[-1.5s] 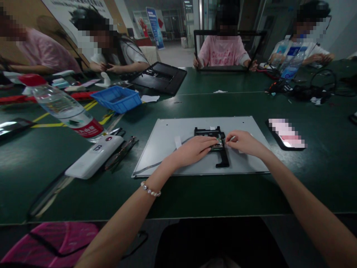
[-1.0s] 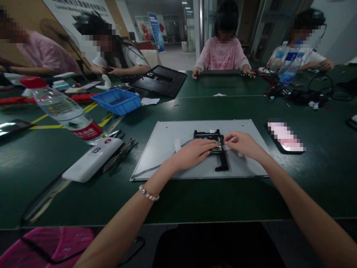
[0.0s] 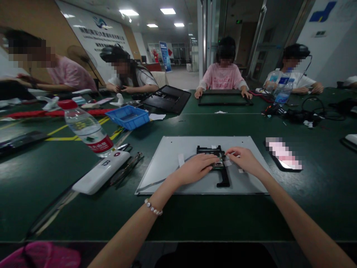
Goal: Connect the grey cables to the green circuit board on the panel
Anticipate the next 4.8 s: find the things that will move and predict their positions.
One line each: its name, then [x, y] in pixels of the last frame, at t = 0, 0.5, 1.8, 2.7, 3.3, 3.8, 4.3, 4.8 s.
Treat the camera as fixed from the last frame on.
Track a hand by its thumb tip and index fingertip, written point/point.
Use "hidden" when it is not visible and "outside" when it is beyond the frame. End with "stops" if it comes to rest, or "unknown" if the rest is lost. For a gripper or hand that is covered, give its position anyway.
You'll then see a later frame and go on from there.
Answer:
small white tape piece: [214, 147] [214, 147] [214, 147] [217, 148] [228, 147] stops
left hand: [212, 168]/[222, 161] [193, 148]/[198, 141] [181, 155]/[184, 156] [210, 170]/[216, 160] [209, 170]/[217, 159] stops
right hand: [230, 156]/[226, 156] [230, 156]/[225, 156] [234, 161]/[232, 161] [215, 149]/[212, 148] [231, 148]/[226, 147] [234, 146]/[229, 145] [232, 148]/[228, 145] [231, 149]/[227, 146]

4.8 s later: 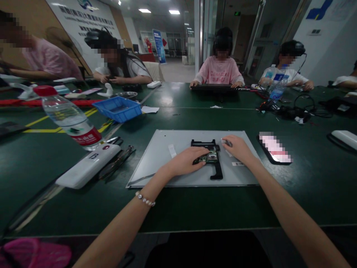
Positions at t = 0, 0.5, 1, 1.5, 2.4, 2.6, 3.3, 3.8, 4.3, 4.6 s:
short white tape strip: hidden hidden [241, 152] [241, 152] [230, 153] [231, 153] [224, 157] [223, 159] stops
small white tape piece: [224, 141] [223, 141] [204, 136] [198, 141] stops
right hand: [225, 144]/[221, 140] [225, 142]/[222, 142] [204, 138]/[202, 138] [199, 143]/[197, 144] [234, 155]/[232, 151] [232, 155]/[229, 152] [229, 155]/[227, 153] [225, 157]/[224, 157] [225, 160]/[220, 158] [227, 161]/[223, 162]

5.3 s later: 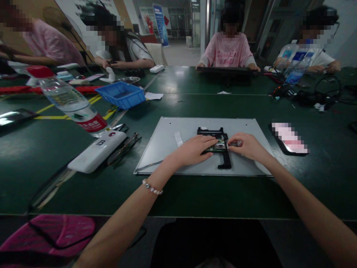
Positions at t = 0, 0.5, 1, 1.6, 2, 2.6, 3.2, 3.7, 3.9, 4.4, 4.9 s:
long white tape strip: [178, 139] [178, 139] [183, 143] [185, 147] [185, 147] [185, 147] [180, 144] [177, 142] stops
short white tape strip: [230, 150] [230, 147] [231, 147] [230, 146] [231, 148] [231, 148] [232, 149] [245, 136] [247, 137] [252, 141] [252, 141]
small white tape piece: [203, 128] [203, 128] [203, 128] [203, 128] [203, 128] [203, 128] [203, 128] [203, 128] [203, 128] [204, 129] [234, 130]
left hand: [212, 154]/[220, 142] [186, 127]/[187, 119] [181, 132]/[181, 134] [185, 141]/[185, 137] [186, 149]/[182, 144] [188, 150]/[184, 140] [181, 139]/[185, 139] [175, 133]/[179, 132] [179, 131]/[182, 127] [186, 134]/[189, 131] [193, 135]/[196, 132]
right hand: [230, 148]/[227, 146] [233, 141]/[230, 142] [233, 140]/[230, 143] [230, 140]/[225, 142] [234, 137]/[230, 139] [236, 139]/[230, 137] [231, 150]/[231, 147] [245, 137]/[245, 133] [236, 133]/[233, 128] [205, 129]/[201, 130] [236, 131]/[231, 130]

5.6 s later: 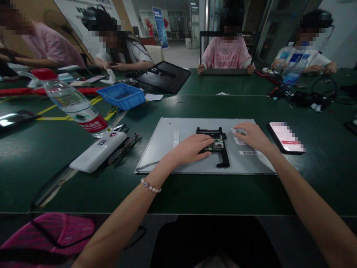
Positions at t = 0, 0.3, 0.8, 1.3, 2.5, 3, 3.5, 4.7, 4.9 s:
small white tape piece: [234, 130] [233, 130] [225, 124] [204, 128] [202, 128] [205, 126] [202, 128] [204, 125] [205, 126]
right hand: [237, 133]/[233, 130] [236, 132]/[231, 132] [226, 125]/[223, 125] [205, 129]/[202, 131] [209, 130]/[203, 129] [206, 128]/[203, 127] [204, 131]/[203, 133] [206, 127]/[202, 125] [207, 127]/[203, 127]

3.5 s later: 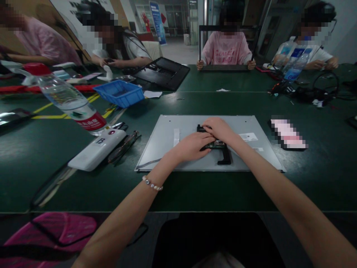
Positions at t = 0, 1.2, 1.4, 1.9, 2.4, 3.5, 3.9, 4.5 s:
short white tape strip: [251, 136] [251, 136] [251, 136] [251, 136] [251, 136] [230, 143] stops
left hand: [210, 150]/[216, 142] [209, 150]/[216, 143] [209, 150]/[216, 142] [209, 150]/[216, 143] [209, 149]/[219, 140] [210, 149]/[219, 141] [212, 150]/[219, 139] [181, 130]/[178, 126]
right hand: [204, 128]/[203, 131] [207, 124]/[202, 122] [208, 124]/[203, 125] [210, 126]/[204, 126] [245, 131]/[240, 129] [229, 144]/[229, 143] [231, 139]/[229, 139] [229, 138]/[224, 139]

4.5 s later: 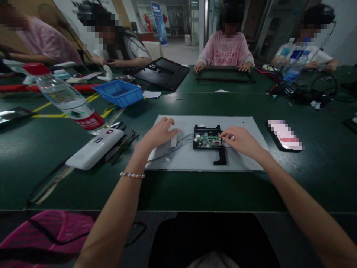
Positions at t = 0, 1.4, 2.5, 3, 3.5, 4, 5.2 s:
long white tape strip: [173, 140] [179, 146] [176, 141] stops
left hand: [178, 131]/[176, 126] [181, 145]/[178, 141] [169, 120]/[166, 132] [172, 124]/[164, 135] [173, 124]/[166, 136] [173, 124]/[167, 135] [177, 130]/[179, 133]
right hand: [225, 138]/[221, 140] [224, 138]/[219, 139] [231, 131]/[227, 131] [230, 133]/[226, 133] [229, 132]/[225, 133] [229, 131]/[225, 132] [231, 139]/[227, 137]

